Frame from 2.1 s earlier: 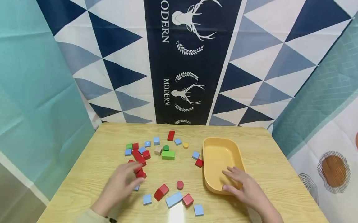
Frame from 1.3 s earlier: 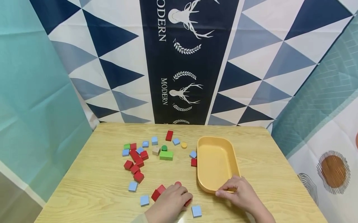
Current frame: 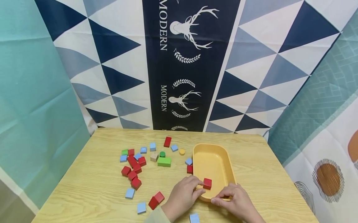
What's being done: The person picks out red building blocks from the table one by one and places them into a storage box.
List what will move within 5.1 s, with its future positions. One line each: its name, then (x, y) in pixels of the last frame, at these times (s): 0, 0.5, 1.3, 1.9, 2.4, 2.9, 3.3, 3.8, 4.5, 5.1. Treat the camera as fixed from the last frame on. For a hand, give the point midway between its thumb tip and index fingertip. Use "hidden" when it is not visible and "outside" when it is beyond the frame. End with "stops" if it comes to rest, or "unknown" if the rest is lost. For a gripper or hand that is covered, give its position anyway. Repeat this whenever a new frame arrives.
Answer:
light blue square block: (189, 162) (189, 162) (189, 162) (189, 162) (189, 162) (189, 162) hidden hidden (184, 170) (183, 170)
left hand: (210, 188) (210, 189) (210, 189) (209, 186) (202, 166) (199, 164) (201, 167) (203, 163) (193, 171) (191, 170)

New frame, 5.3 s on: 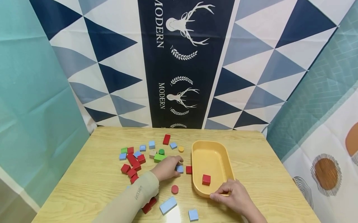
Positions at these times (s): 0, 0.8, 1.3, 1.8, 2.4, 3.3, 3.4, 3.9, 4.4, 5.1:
flat red square block: (189, 170) (185, 169) (201, 170) (200, 166) stops
red cylinder block: (175, 189) (175, 189) (175, 189) (175, 189) (175, 188) (191, 175) (194, 175) (201, 182) (195, 181) (195, 181)
left hand: (188, 168) (191, 170) (205, 164) (189, 188) (184, 190) (198, 176) (201, 176) (204, 178) (201, 183) (195, 188)

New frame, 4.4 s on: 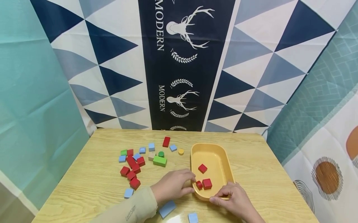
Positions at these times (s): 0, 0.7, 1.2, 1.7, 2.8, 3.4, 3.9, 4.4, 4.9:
red cube block: (152, 204) (152, 204) (152, 204) (152, 204) hidden (146, 204) (145, 204) (151, 200) (157, 188)
long light blue block: (167, 210) (167, 210) (167, 210) (169, 208) (167, 205) (161, 198) (161, 198) (161, 197) (168, 186)
left hand: (201, 186) (195, 191) (175, 190) (172, 201) (174, 208) (160, 202) (158, 204) (162, 200) (169, 188)

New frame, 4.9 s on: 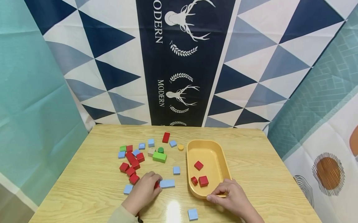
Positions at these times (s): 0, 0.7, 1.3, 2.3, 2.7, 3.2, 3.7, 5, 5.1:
red cube block: (157, 185) (162, 179) (162, 179) (196, 176) (195, 173) stops
long light blue block: (167, 183) (171, 176) stops
left hand: (168, 185) (172, 178) (174, 177) (205, 178) (201, 187) (201, 195) (202, 197) (201, 192) (200, 190)

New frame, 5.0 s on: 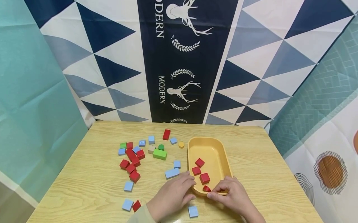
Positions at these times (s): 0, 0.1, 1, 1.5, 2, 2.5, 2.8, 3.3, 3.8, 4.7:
long red rectangular block: (166, 134) (166, 134) (166, 134) (165, 133) (201, 151) (201, 163) stops
left hand: (202, 190) (201, 188) (185, 139) (184, 139) (215, 169) (214, 182) (199, 174) (149, 197) (151, 206) (152, 204)

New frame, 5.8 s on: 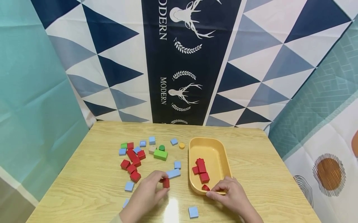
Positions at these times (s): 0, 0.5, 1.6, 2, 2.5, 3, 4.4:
red triangular block: (166, 183) (192, 177) (194, 179) (199, 185) stops
left hand: (175, 184) (202, 178) (205, 178) (205, 178) (204, 176) (186, 152) (167, 156)

